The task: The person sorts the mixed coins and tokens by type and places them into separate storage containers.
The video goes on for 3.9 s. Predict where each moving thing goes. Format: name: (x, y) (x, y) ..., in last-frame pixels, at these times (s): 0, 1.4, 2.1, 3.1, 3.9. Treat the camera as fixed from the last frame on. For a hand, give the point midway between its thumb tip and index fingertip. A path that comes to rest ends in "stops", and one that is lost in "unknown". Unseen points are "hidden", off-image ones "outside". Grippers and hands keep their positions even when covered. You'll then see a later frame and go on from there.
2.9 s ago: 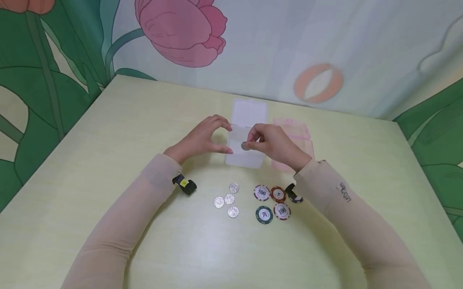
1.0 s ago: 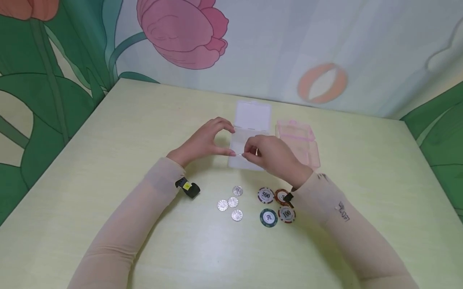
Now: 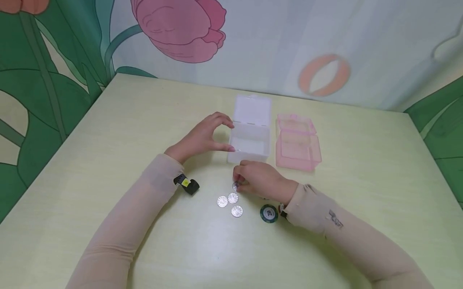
silver coin: (237, 186) (235, 182) (249, 143) hidden hidden
right hand: (236, 185) (236, 178) (249, 143) (244, 146) (244, 147)

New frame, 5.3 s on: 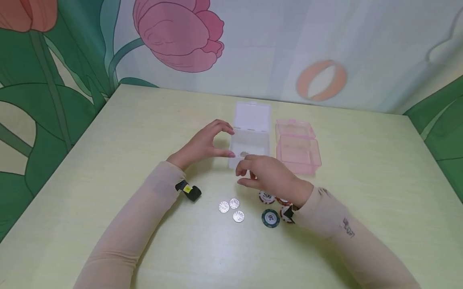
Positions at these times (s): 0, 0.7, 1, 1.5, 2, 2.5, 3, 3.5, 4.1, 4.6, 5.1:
silver coin: (234, 204) (234, 204) (233, 203) (233, 204) (233, 203) (234, 202) (233, 198) (239, 172) (246, 148) hidden hidden
right hand: (239, 178) (235, 198) (234, 200) (233, 200) (235, 199) (234, 198) (235, 193) (240, 170) (247, 147) (244, 152) (245, 152)

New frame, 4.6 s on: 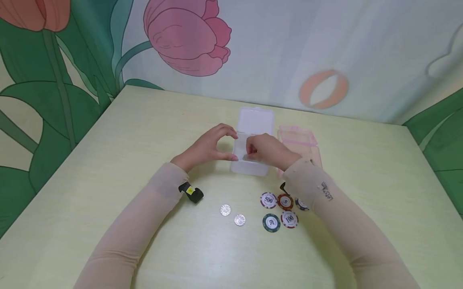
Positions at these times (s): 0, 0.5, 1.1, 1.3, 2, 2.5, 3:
right hand: (247, 156) (248, 155) (248, 156) (248, 155) (247, 154) (247, 170) (241, 199)

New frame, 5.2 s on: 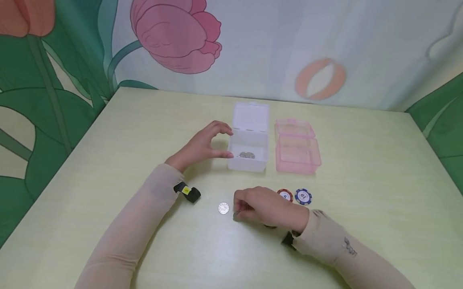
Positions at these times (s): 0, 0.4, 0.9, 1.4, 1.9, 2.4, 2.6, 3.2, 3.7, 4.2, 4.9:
silver coin: (236, 218) (241, 198) (248, 167) (246, 150) hidden hidden hidden hidden hidden hidden (247, 154)
right hand: (237, 209) (242, 195) (248, 164) (247, 149) (243, 152) (245, 152) (245, 152) (245, 150) (243, 148) (235, 167) (227, 199)

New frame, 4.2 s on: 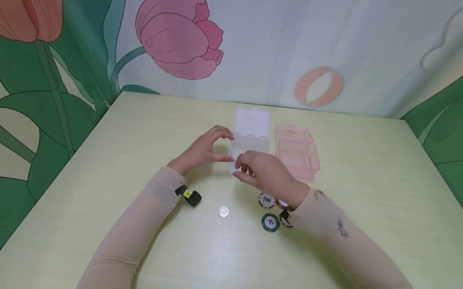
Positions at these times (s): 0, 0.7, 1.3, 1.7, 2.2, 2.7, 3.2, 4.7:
silver coin: (224, 211) (224, 211) (223, 211) (222, 210) (222, 210) (222, 211) (223, 212) (234, 174)
right hand: (236, 170) (227, 202) (225, 206) (224, 205) (226, 205) (226, 206) (226, 205) (235, 170)

